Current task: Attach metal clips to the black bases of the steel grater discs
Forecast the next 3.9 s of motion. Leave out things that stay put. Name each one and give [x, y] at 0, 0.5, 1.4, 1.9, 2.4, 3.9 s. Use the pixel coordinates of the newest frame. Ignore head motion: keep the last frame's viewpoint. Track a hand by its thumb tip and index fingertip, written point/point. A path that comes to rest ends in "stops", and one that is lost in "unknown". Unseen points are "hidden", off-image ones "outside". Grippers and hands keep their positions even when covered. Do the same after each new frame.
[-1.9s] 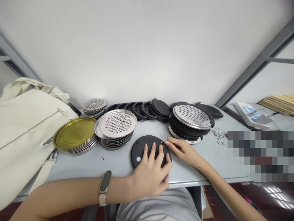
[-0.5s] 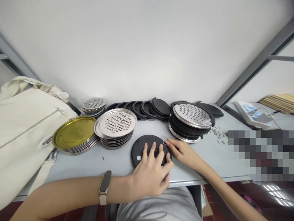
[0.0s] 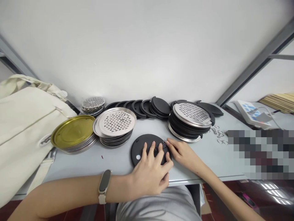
steel grater disc with black base: [150, 152] [149, 152] [150, 152] [146, 144] [152, 149] hidden
left hand: [167, 174]/[169, 157] [169, 174]/[169, 158] [168, 176]/[170, 159] [162, 157]/[160, 142] [171, 172]/[170, 157] [168, 210]/[164, 204]
right hand: [167, 142]/[171, 151] [168, 148]/[168, 150] [169, 148]/[168, 152] [171, 147]/[174, 159] [173, 145]/[166, 139] unknown

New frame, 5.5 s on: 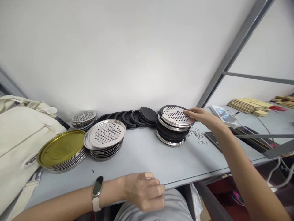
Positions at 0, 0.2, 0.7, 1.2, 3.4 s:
gold metal plate: [62, 147] [62, 147] [62, 147] [63, 148] [131, 161]
left hand: [161, 195]/[157, 196] [161, 194]/[157, 196] [154, 194]/[151, 194] [69, 127]/[69, 128] [112, 144]/[122, 145]
right hand: [183, 111]/[184, 114] [185, 109]/[186, 116] [172, 128]/[162, 121] [144, 153]/[137, 150] [153, 150]/[149, 151]

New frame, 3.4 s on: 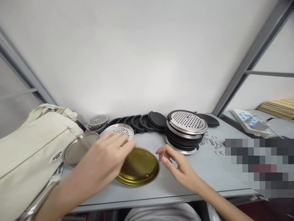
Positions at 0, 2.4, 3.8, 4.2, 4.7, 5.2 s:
gold metal plate: [136, 166] [153, 169] stops
small perforated steel disc: [98, 120] [139, 150] [154, 169] stops
left hand: [120, 148]/[129, 150] [122, 158]/[131, 151] [135, 159]/[143, 159] [136, 159]/[142, 161] [137, 160]/[143, 163] [139, 161]/[143, 164]
right hand: [160, 156]/[156, 158] [168, 152]/[165, 149] [154, 180]/[144, 171] [155, 179]/[143, 169] [154, 181]/[146, 173] [155, 180]/[151, 173]

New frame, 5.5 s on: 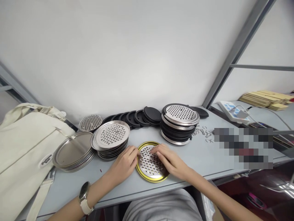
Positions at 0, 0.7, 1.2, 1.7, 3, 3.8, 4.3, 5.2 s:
gold metal plate: [153, 161] [153, 161] [153, 161] [151, 166] [151, 166] [152, 169] stops
small perforated steel disc: [152, 161] [151, 164] [152, 165] [153, 167] [154, 167] stops
left hand: [136, 157]/[141, 158] [134, 156]/[136, 154] [134, 156]/[138, 151] [135, 156]/[139, 152] [138, 154]/[139, 152] [140, 157]/[137, 159] stops
right hand: [158, 154]/[152, 156] [141, 158]/[139, 162] [141, 158]/[139, 163] [142, 157]/[142, 164] [141, 159]/[142, 165] [141, 158]/[143, 163] [142, 155]/[145, 164] [154, 148]/[149, 154]

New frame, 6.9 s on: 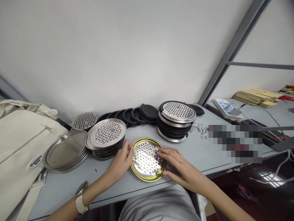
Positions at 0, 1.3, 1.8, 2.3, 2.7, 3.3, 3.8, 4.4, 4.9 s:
gold metal plate: [148, 160] [146, 168] [146, 168] [146, 168] [146, 168] [146, 168] hidden hidden hidden
small perforated steel disc: [148, 158] hidden [147, 149] [147, 149] hidden hidden hidden hidden hidden
perforated steel lid: [107, 133] [105, 134] [108, 126] [144, 154] [148, 147] [151, 150] [150, 154] stops
right hand: [165, 174]/[157, 156] [121, 124]/[128, 132] [126, 122]/[132, 128] [161, 147]/[165, 152] [163, 152]/[167, 163] [165, 146]/[173, 160] [163, 147]/[170, 160] [161, 149]/[166, 154] [161, 148]/[168, 155]

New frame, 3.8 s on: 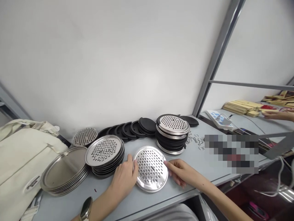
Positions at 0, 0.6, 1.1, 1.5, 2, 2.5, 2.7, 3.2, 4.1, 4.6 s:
gold metal plate: hidden hidden hidden hidden hidden hidden hidden [155, 162] [152, 167] [151, 169]
perforated steel lid: [150, 168] [149, 170] [150, 169] [151, 171] [150, 173] [151, 173] [151, 169] [156, 170] [150, 160] [152, 161]
left hand: [134, 161]/[133, 165] [133, 165]/[132, 166] [136, 162]/[136, 164] [141, 161]/[134, 163] [141, 161]/[133, 155] [141, 161]/[136, 154] [140, 160]/[135, 152] [137, 169]/[142, 163] [138, 156]/[137, 158] [140, 156]/[137, 170]
right hand: [162, 160]/[171, 174] [161, 162]/[167, 168] [161, 161]/[168, 169] [162, 161]/[169, 167] [163, 163]/[165, 166] [166, 162]/[171, 166] [166, 160]/[170, 165] [177, 163]/[168, 155] [163, 168]/[171, 186] [166, 160]/[179, 173]

